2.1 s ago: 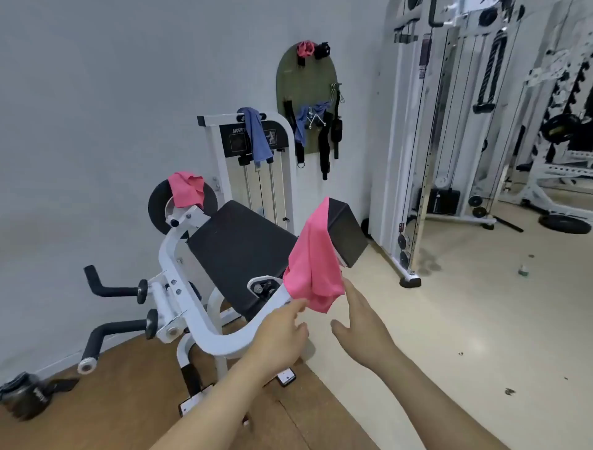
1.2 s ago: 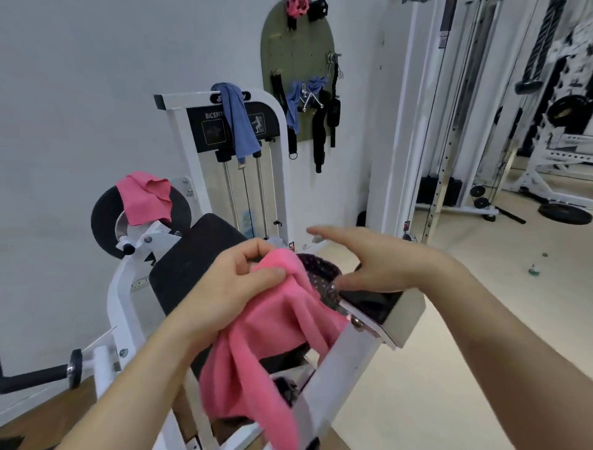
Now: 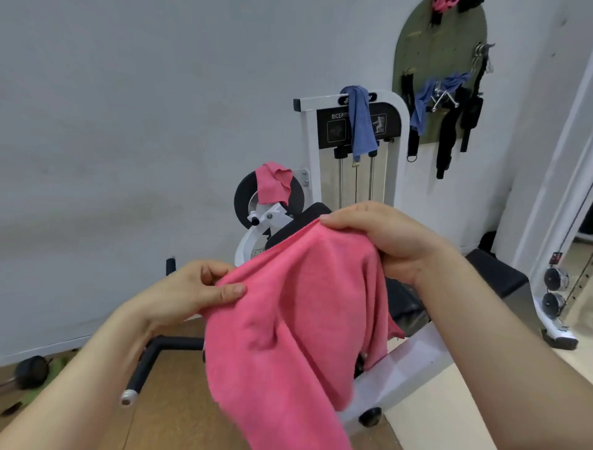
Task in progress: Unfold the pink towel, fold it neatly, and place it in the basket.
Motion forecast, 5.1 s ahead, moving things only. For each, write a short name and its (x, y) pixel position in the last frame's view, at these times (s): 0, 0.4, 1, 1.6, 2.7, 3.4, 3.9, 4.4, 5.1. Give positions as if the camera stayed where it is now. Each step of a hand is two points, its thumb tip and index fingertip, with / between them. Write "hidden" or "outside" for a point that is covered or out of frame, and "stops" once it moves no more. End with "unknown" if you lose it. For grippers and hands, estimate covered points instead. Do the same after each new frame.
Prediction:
pink towel: (296, 329) (274, 299) (291, 269) (304, 254) (311, 245) (305, 248) (314, 255) (314, 258) (306, 253)
left hand: (253, 295)/(256, 293) (200, 245)/(203, 244) (254, 214)/(253, 215) (298, 204)/(299, 206) (320, 233)/(328, 228) (327, 346)/(323, 330) (321, 322)/(325, 327) (318, 357)/(317, 349) (301, 324)/(297, 324)
right hand: (318, 222)/(326, 238) (288, 238)/(289, 249) (309, 238)/(310, 241) (343, 228)/(345, 235) (364, 247)/(371, 245) (359, 281)/(358, 287) (401, 276)/(394, 272) (372, 285)/(363, 281) (363, 304)/(354, 302)

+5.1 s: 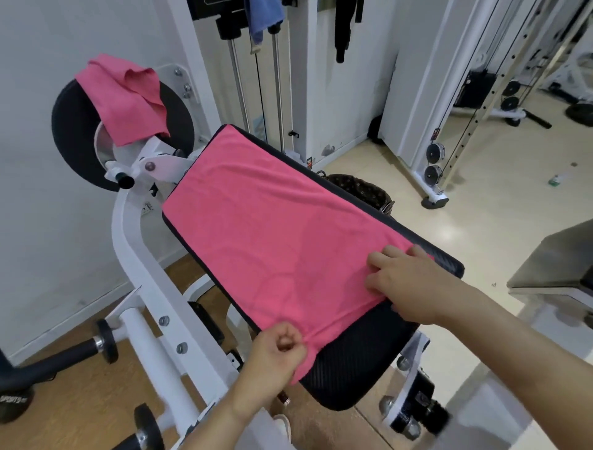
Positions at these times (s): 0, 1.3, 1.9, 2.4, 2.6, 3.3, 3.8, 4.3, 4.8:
pink towel: (278, 241) (225, 201) (225, 201) (159, 177) (139, 165) (247, 224) (261, 220) (259, 213) (264, 217)
left hand: (302, 348)/(298, 352) (154, 208)/(159, 204) (163, 210)/(158, 204) (81, 179)/(93, 184) (52, 140)/(60, 137) (245, 144)/(245, 136) (255, 137)/(254, 131) (193, 209)/(194, 203) (183, 225)/(185, 228)
right hand: (392, 292)/(377, 291) (226, 125)/(226, 130) (228, 126)/(223, 127) (222, 114)/(223, 119) (207, 129)/(221, 133) (326, 211)/(320, 209) (345, 193)/(341, 193) (284, 252)/(284, 255) (257, 296)/(258, 315)

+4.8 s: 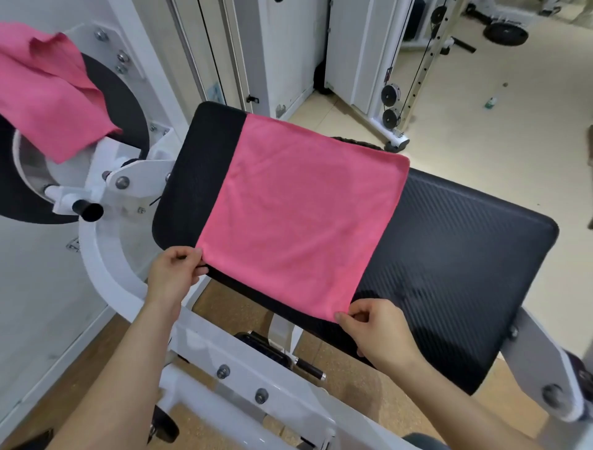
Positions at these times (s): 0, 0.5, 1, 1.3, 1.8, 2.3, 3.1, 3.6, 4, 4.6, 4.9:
pink towel: (306, 215) (303, 216) (303, 215) (295, 221) (306, 195) (309, 196) (263, 136) (313, 225) (326, 236) stops
left hand: (198, 248)/(201, 251) (195, 247)/(208, 239) (197, 251)/(206, 240) (187, 246)/(196, 240) (233, 132)/(232, 130) (239, 132)/(236, 123) (189, 227)/(197, 215) (301, 332)/(312, 319) (309, 345)/(328, 287) (342, 271)/(306, 230) (267, 289)/(252, 277)
right hand: (337, 312)/(349, 335) (341, 317)/(347, 320) (340, 331)/(342, 326) (340, 308)/(342, 315) (398, 181)/(390, 178) (379, 181)/(386, 169) (372, 78)/(346, 72) (363, 191)/(356, 170) (367, 166)/(385, 172) (335, 156)/(320, 161) (305, 225)/(293, 199)

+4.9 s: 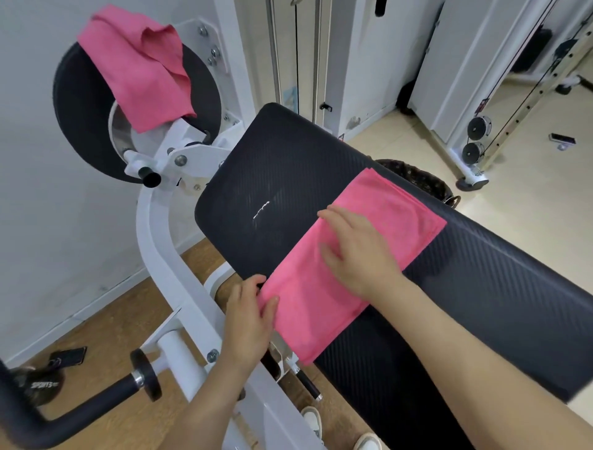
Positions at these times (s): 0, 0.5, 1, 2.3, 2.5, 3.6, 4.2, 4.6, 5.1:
pink towel: (343, 260) (350, 252) (356, 247) (366, 239) (359, 263) (355, 304) (347, 292) (348, 286) (346, 284)
left hand: (274, 293)/(265, 276) (280, 278)/(273, 260) (290, 291)/(296, 283) (372, 202)/(368, 181) (362, 229)/(352, 216) (344, 353)/(346, 324) (323, 286)/(328, 292) (324, 270)/(314, 273) (331, 303)/(323, 276)
right hand: (326, 242)/(322, 213) (265, 340)/(296, 292) (318, 302)/(320, 304) (407, 212)/(417, 207) (396, 231)/(401, 227) (396, 344)/(392, 334) (373, 278)/(382, 275) (371, 260)/(388, 251) (373, 275)/(370, 274)

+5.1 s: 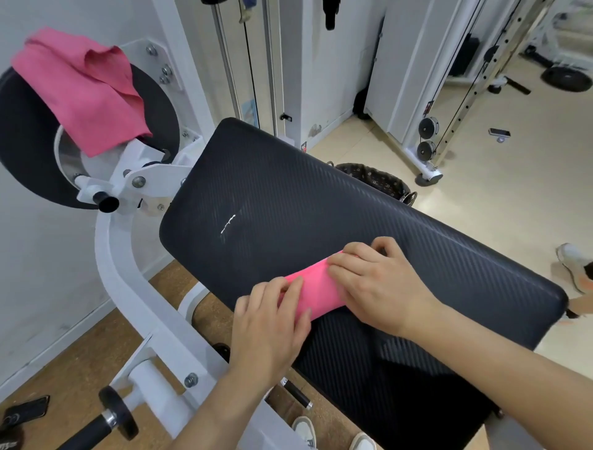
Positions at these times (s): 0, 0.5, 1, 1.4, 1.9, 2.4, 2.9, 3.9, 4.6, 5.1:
pink towel: (317, 288) (313, 282) (351, 381) outside outside outside outside (432, 149) (350, 185) (345, 184)
left hand: (305, 308)/(294, 283) (298, 306)/(285, 275) (387, 345)/(351, 295) outside outside outside outside (408, 157)/(411, 154) (341, 196)/(337, 194) (338, 194)/(330, 191)
right hand: (340, 275)/(338, 275) (341, 281)/(329, 261) (368, 347)/(350, 300) outside outside outside outside (443, 139)/(446, 133) (360, 169)/(352, 175) (358, 183)/(343, 183)

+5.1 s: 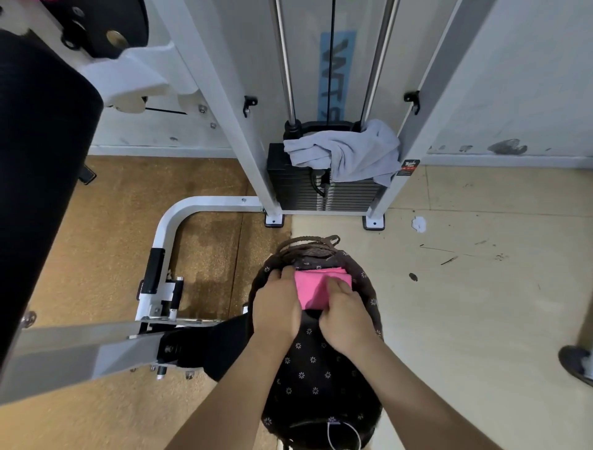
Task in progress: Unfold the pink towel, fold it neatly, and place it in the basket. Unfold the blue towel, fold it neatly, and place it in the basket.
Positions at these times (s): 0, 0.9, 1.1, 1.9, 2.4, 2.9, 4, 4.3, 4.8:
blue towel: hidden hidden hidden hidden hidden hidden outside outside (551, 107)
left hand: (283, 291)/(289, 272) (302, 309)/(292, 275) (286, 296)/(295, 273) unknown
right hand: (331, 309)/(326, 280) (321, 316)/(326, 277) (353, 315)/(354, 274) unknown

